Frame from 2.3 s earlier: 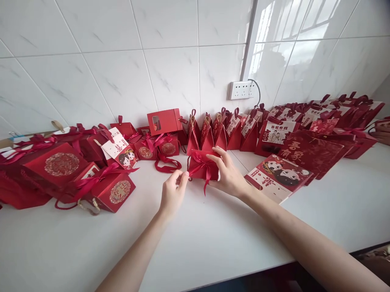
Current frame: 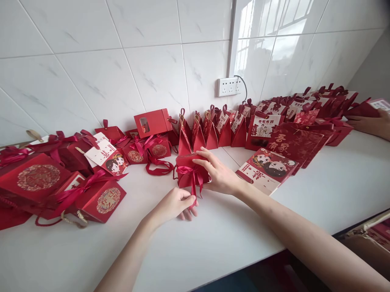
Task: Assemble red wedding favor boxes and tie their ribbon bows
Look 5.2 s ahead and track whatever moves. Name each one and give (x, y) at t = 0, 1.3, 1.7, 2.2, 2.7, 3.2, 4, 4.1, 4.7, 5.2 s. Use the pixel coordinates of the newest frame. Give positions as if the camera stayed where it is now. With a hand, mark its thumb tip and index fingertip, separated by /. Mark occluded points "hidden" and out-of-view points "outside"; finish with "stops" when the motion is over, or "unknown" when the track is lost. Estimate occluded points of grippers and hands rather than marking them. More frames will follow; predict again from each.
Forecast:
left hand: (196, 196)/(195, 207) (179, 174)/(177, 177) (174, 172)/(174, 176) (184, 180)/(182, 189) (173, 174)/(171, 184) (174, 175)/(174, 185) (173, 173)/(175, 183) (173, 172)/(175, 182) (178, 174)/(181, 179) (171, 171)/(175, 177)
right hand: (200, 181)/(192, 161) (197, 189)/(189, 165) (213, 156)/(204, 165) (202, 161)/(211, 170) (200, 166)/(207, 172) (200, 164)/(206, 171) (194, 179)/(204, 185) (194, 179)/(205, 183) (198, 175)/(200, 175) (199, 178)/(205, 179)

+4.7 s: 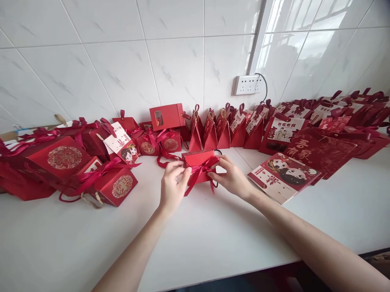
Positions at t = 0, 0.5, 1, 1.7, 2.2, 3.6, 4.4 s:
red favor box with gold emblem and ribbon bow: (200, 166) (197, 167) (192, 166) (195, 174) (200, 178) (207, 164) (202, 173)
left hand: (189, 169)/(191, 175) (183, 165)/(185, 172) (176, 161)/(179, 167) (178, 163)/(181, 166) (184, 167)/(185, 173) (200, 176)/(198, 185) (172, 167)/(175, 165)
right hand: (209, 172)/(211, 173) (210, 176)/(216, 177) (211, 174)/(218, 180) (211, 173)/(213, 156) (207, 191)/(208, 150) (214, 178)/(217, 145) (213, 189)/(212, 150)

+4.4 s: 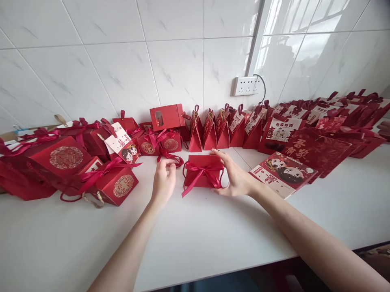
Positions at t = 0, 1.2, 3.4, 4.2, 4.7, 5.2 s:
red favor box with gold emblem and ribbon bow: (203, 172) (209, 159) outside outside hidden hidden
red and cream favor box with cartoon couple: (282, 173) (282, 173) (282, 173) (282, 173) (282, 173) (257, 164)
left hand: (174, 166)/(176, 164) (179, 169)/(180, 175) unknown
right hand: (214, 188)/(213, 149) (223, 164)/(223, 141) outside unknown

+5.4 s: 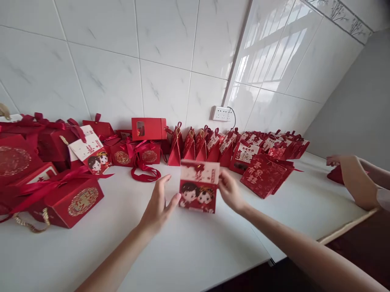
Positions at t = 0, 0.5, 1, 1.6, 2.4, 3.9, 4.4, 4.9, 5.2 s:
red and cream favor box with cartoon couple: (199, 187) (176, 200) (177, 206) (176, 210) (178, 214) (178, 209) (180, 211) stops
left hand: (178, 192)/(172, 178) (172, 187)/(168, 185) (172, 189)/(171, 194) (158, 189)/(155, 203) (170, 194)/(159, 199) (173, 191)/(170, 181) (176, 193)/(169, 180) (175, 195)/(169, 183) (174, 194)/(171, 186)
right hand: (214, 177)/(212, 180) (188, 175)/(184, 171) (188, 187)/(188, 188) (184, 193)/(185, 195) (183, 193)/(189, 201) (193, 183)/(191, 194) (188, 190)/(185, 187) (187, 192)/(187, 190) (187, 192)/(184, 195)

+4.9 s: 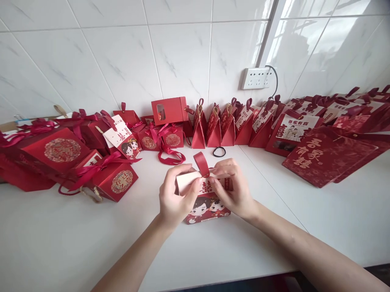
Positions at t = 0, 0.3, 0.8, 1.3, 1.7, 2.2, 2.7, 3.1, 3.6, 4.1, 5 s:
left hand: (199, 180)/(191, 167) (198, 180)/(194, 171) (197, 177)/(204, 174) (198, 178)/(206, 174) (202, 179)/(195, 163) (201, 180)/(195, 165) (202, 180)/(196, 166) (202, 179)/(197, 168) (201, 178)/(198, 169) (202, 179)/(198, 173) (203, 180)/(193, 167)
right hand: (213, 178)/(213, 176) (214, 178)/(210, 181) (212, 180)/(209, 180) (211, 180)/(210, 181) (209, 179)/(212, 182) (209, 178)/(216, 179) (212, 177)/(221, 177) stops

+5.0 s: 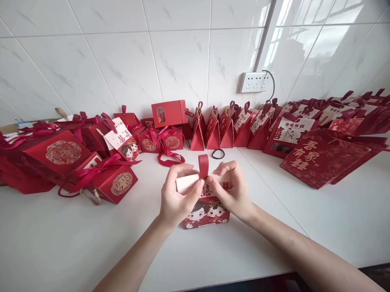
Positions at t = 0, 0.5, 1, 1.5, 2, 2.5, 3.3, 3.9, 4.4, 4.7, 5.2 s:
left hand: (202, 182)/(193, 169) (201, 181)/(192, 172) (201, 182)/(191, 173) (202, 182)/(190, 174) (200, 181)/(190, 174) (201, 182)/(196, 179) (200, 180)/(196, 179) (202, 180)/(195, 179) (199, 179)/(196, 179) (199, 179)/(206, 181) (207, 183)/(205, 184)
right hand: (209, 178)/(221, 179) (207, 182)/(222, 179) (210, 179)/(222, 179) (208, 178)/(216, 168) (205, 177)/(206, 180) (206, 178)/(204, 184) stops

